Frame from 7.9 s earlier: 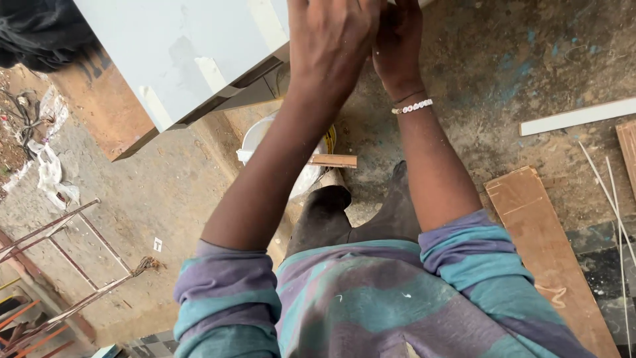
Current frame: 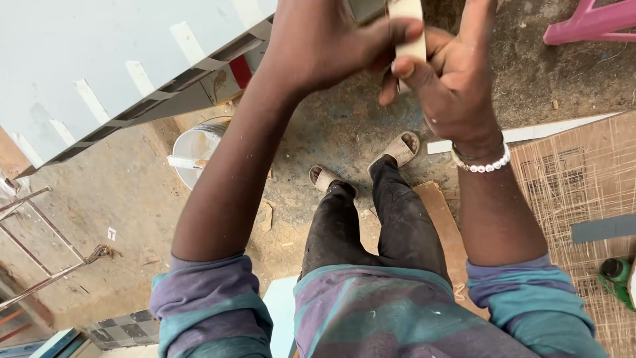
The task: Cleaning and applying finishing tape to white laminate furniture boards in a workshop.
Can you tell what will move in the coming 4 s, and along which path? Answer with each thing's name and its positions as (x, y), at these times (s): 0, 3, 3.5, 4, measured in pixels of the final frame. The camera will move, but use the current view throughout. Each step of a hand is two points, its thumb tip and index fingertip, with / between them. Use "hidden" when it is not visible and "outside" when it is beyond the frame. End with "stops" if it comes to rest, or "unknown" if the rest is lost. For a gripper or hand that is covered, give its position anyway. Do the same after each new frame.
roll of masking tape with red core: (406, 40) hidden outside outside
right hand: (408, 71)/outside outside outside outside

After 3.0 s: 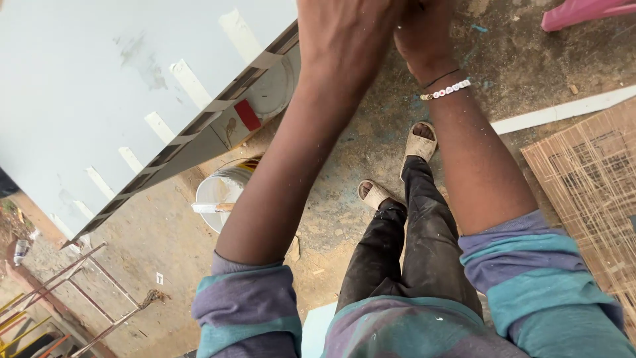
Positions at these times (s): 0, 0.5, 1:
roll of masking tape with red core: hidden (422, 8) (474, 4)
right hand: outside/(387, 11) (401, 18)/(403, 13) (490, 15)/outside

